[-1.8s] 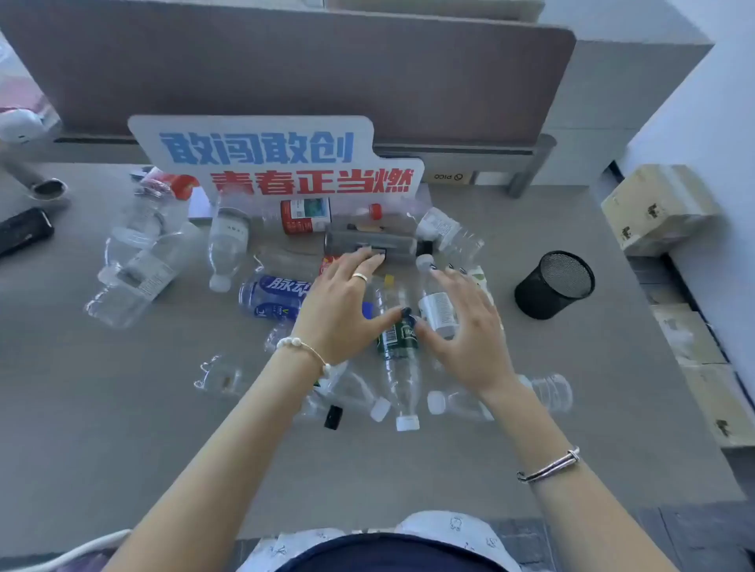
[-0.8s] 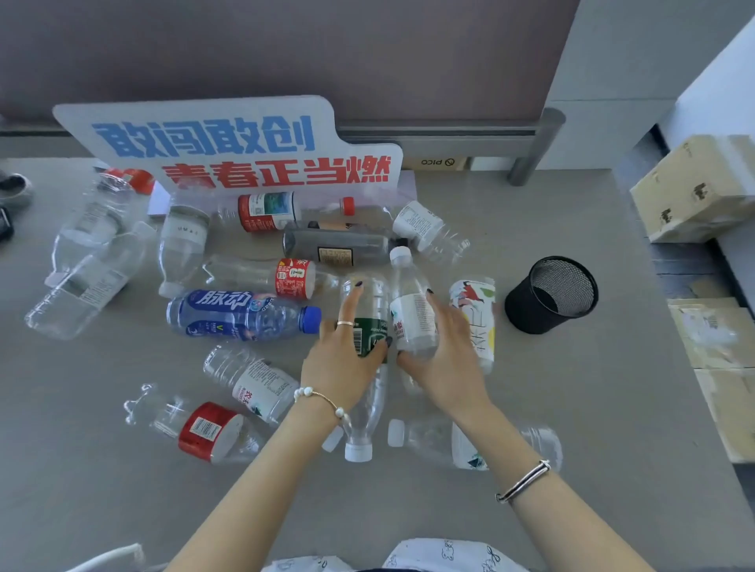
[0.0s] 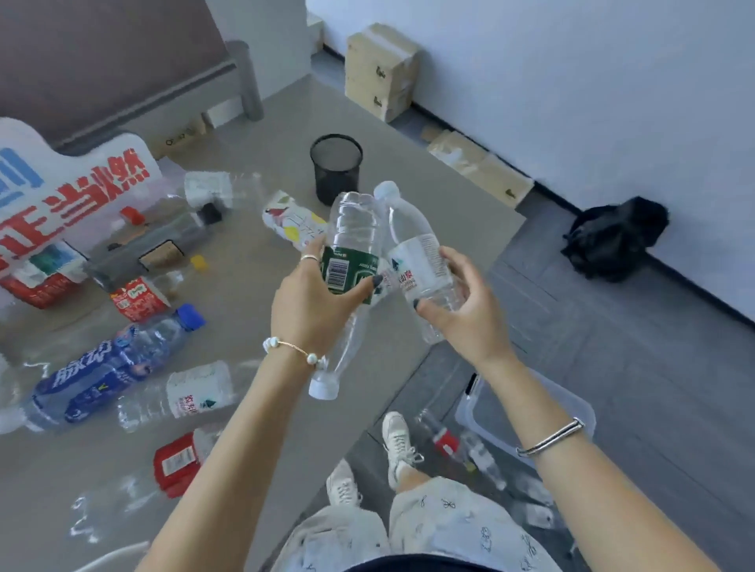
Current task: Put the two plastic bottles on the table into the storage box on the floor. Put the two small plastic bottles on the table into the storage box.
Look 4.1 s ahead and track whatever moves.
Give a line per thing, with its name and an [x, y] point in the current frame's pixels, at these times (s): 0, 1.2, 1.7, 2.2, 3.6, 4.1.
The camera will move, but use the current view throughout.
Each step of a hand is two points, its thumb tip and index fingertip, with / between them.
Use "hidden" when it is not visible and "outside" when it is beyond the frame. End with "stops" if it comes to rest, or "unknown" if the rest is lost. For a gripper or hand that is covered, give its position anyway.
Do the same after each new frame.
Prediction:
green-label water bottle: [346, 287] [666, 375] [671, 380] [662, 401] [522, 414] [522, 414]
small water bottle with white and red label: [419, 265] [753, 399] [743, 418] [487, 424] stops
left hand: [375, 272]/[331, 232] [722, 395]/[687, 330] [718, 403]/[684, 343] [694, 432]/[684, 375] [475, 400]/[438, 353] [268, 431]/[226, 389]
right hand: [414, 303]/[436, 252] [754, 431]/outside outside outside [556, 402]/[554, 357] [350, 403]/[349, 353]

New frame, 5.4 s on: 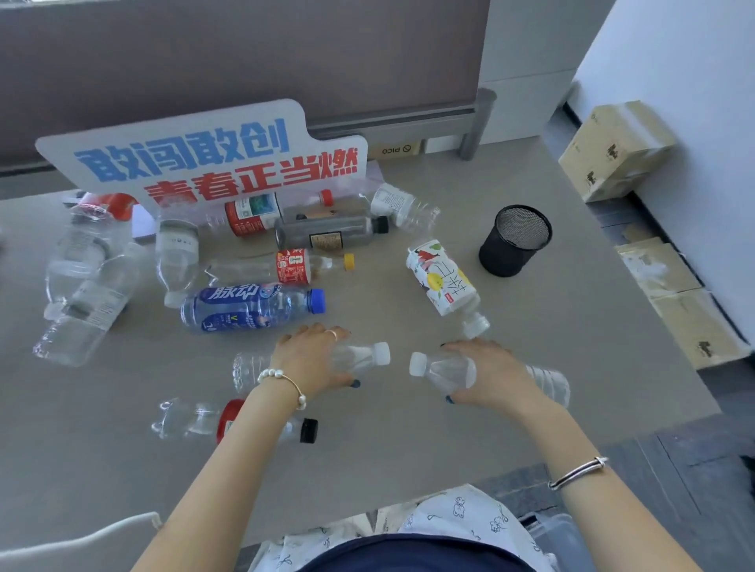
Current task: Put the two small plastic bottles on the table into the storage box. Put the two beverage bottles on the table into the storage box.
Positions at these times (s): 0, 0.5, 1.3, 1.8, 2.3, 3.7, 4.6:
clear water bottle with white and red label: [310, 364] [359, 393] [536, 528] [509, 534] [567, 571] [541, 568] [541, 568]
clear water bottle with white and red label: [491, 379] [558, 483] outside outside outside stops
left hand: [360, 376]/[348, 326] [404, 495]/[404, 414] outside outside outside outside [237, 459]/[242, 386]
right hand: [445, 393]/[440, 341] [506, 560]/[545, 497] outside outside outside outside [318, 461]/[332, 393]

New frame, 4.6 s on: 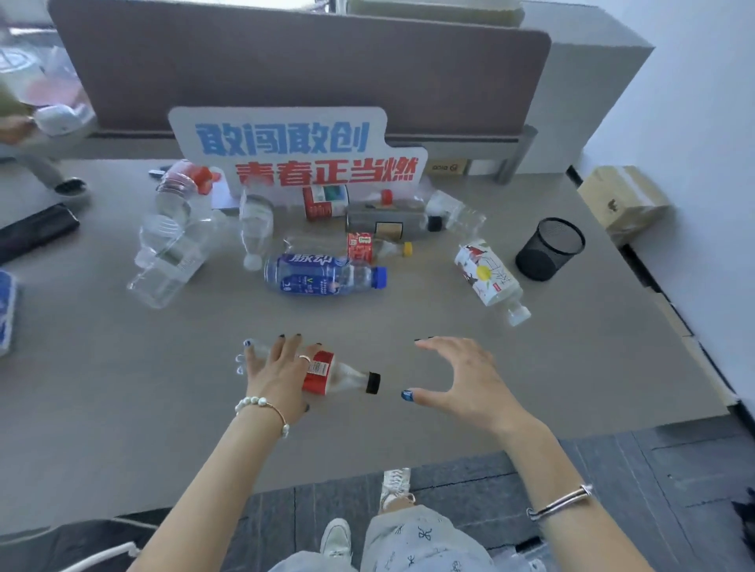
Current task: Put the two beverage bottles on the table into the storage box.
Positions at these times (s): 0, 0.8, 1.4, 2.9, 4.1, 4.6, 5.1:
cola bottle with red label and black cap: [311, 372] [369, 337] [372, 331] [598, 563] outside stops
drink bottle with white fruit-print label: [488, 276] [487, 280] [482, 287] outside outside stops
left hand: [308, 400]/[318, 336] [417, 298]/[403, 260] [424, 288]/[406, 250] outside outside outside [386, 435]/[379, 364]
right hand: [405, 387]/[414, 336] [477, 272]/[482, 249] [480, 283]/[479, 242] outside outside outside [442, 447]/[463, 385]

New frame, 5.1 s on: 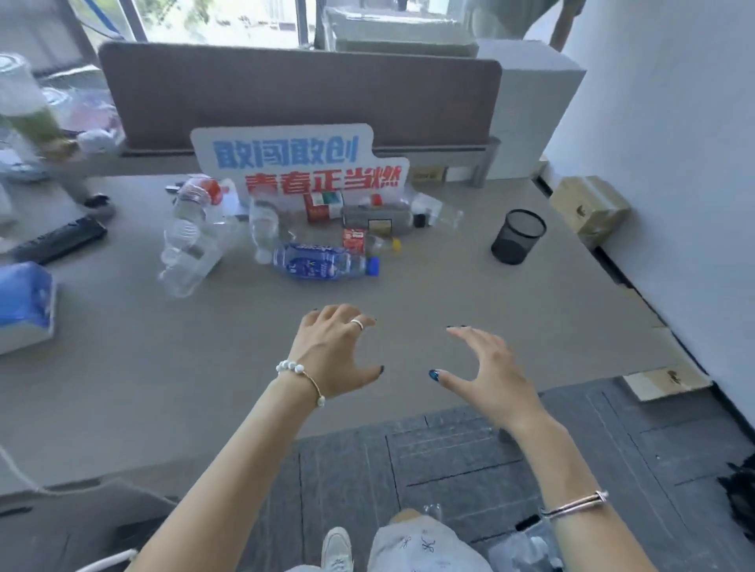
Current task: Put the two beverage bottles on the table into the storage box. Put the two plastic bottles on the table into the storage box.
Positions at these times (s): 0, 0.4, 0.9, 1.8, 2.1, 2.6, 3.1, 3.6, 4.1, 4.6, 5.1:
blue drink bottle: [323, 262] [323, 262] [327, 262] [349, 269] [406, 334] [605, 494] outside outside outside stops
bottle with red label and yellow cap: [344, 239] [344, 239] [342, 255] [394, 271] [466, 331] [625, 495] outside outside stops
left hand: [388, 363]/[379, 312] [347, 293]/[334, 261] [334, 270]/[323, 238] [358, 285]/[355, 242] [413, 357]/[417, 307] [613, 537]/[626, 465] outside outside outside outside [552, 443]/[543, 387]
right hand: [433, 366]/[447, 323] [389, 298]/[392, 267] [373, 249]/[369, 227] [418, 271]/[421, 239] [490, 360]/[504, 319] outside outside outside outside outside [600, 484]/[618, 440]

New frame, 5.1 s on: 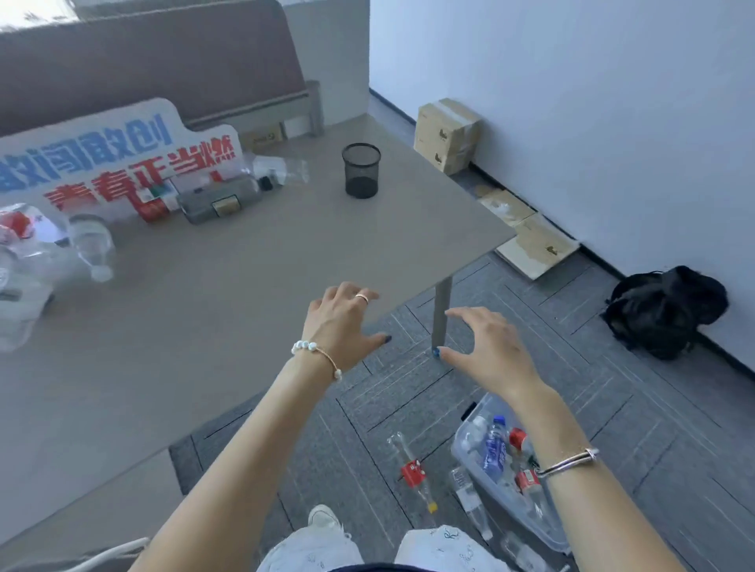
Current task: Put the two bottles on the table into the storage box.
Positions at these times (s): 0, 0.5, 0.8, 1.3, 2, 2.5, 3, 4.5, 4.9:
clear bottle with plain white label: [91, 242] [91, 242] [91, 242] [91, 242] [107, 252] [142, 254] [211, 255] [569, 357] [572, 380]
gray bottle with black cap: [222, 198] [222, 198] [222, 198] [222, 198] [241, 213] [269, 240] [324, 263] [590, 446] [565, 453]
left hand: [394, 330]/[380, 288] [208, 281]/[187, 255] [172, 237]/[151, 222] [142, 217]/[116, 208] [120, 237]/[84, 218] [143, 239]/[102, 218] [196, 265]/[168, 223] [649, 392]/[638, 329] [649, 407]/[656, 359]
right hand: [437, 345]/[446, 307] [263, 283]/[268, 252] [219, 236]/[223, 214] [198, 204]/[200, 188] [222, 211]/[208, 190] [230, 235]/[233, 210] [272, 268]/[282, 232] [691, 439]/[708, 405] [726, 458]/[741, 425]

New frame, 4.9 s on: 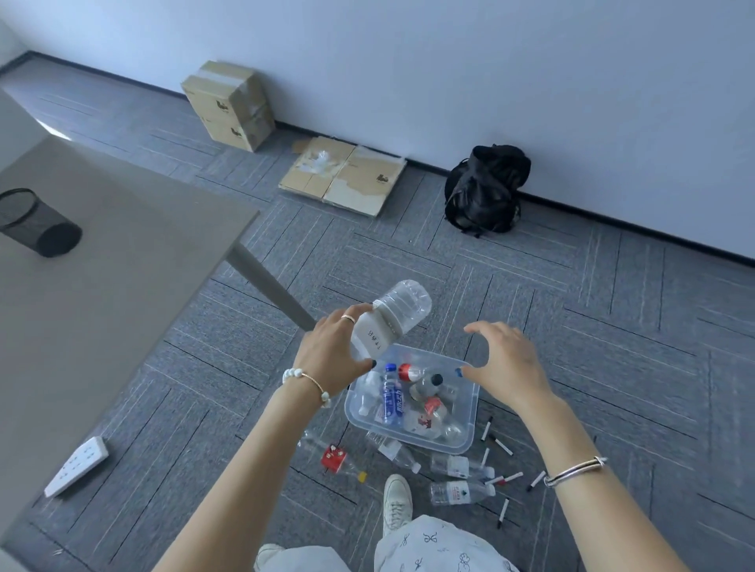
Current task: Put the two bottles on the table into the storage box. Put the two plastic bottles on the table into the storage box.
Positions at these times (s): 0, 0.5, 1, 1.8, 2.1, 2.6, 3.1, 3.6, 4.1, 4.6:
clear bottle with plain white label: [382, 326] [409, 405] stops
clear bottle with white printed label: outside outside outside outside outside outside outside outside outside [148, 343]
left hand: [375, 359]/[371, 304] [415, 376]/[408, 317] [310, 401]/[292, 351] outside outside outside outside outside outside outside
right hand: [457, 365]/[466, 324] [478, 385]/[497, 342] [370, 393]/[381, 335] outside outside outside outside outside outside [73, 399]/[72, 327]

